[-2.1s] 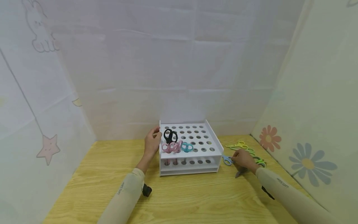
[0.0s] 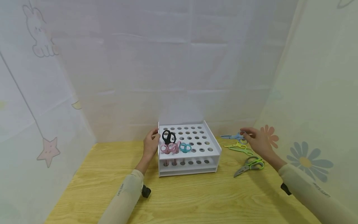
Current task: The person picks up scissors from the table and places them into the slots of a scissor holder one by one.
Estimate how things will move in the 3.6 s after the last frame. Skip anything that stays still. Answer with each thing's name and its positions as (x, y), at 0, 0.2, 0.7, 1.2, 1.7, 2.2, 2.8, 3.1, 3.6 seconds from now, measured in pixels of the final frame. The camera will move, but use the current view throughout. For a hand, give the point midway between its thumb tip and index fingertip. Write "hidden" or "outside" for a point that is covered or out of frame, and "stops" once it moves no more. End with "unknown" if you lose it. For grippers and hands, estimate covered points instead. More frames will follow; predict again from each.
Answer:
light blue scissors: (234, 137) (234, 133) (218, 138) (205, 141) (200, 143) (195, 147) stops
right hand: (246, 132) (245, 127) (230, 129) (215, 130) (205, 135) (198, 141) (197, 146) (196, 147) (198, 144)

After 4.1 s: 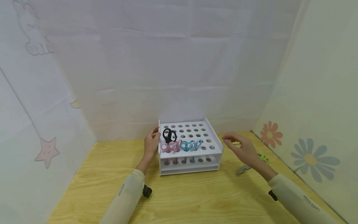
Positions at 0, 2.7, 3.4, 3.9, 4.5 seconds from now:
large green and gray scissors: (251, 165) (254, 164) (258, 165) (255, 157) (249, 145)

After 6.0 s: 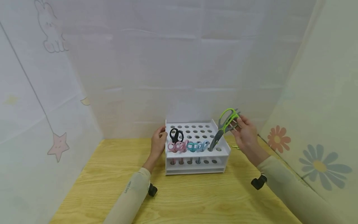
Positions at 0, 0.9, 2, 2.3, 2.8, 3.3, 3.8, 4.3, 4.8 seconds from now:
large green and gray scissors: (223, 128) (216, 137) (214, 139) stops
right hand: (242, 117) (232, 126) (229, 129) (229, 130) (223, 135) (223, 136) (232, 132) (247, 134) (257, 142)

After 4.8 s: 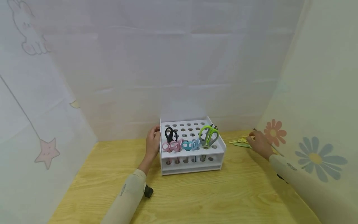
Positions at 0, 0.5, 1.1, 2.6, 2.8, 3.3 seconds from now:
light green scissors: (244, 145) (245, 145) (246, 145) (252, 144) (252, 136) (251, 117)
right hand: (253, 137) (263, 147) (265, 153) (254, 133) (253, 126) (248, 110)

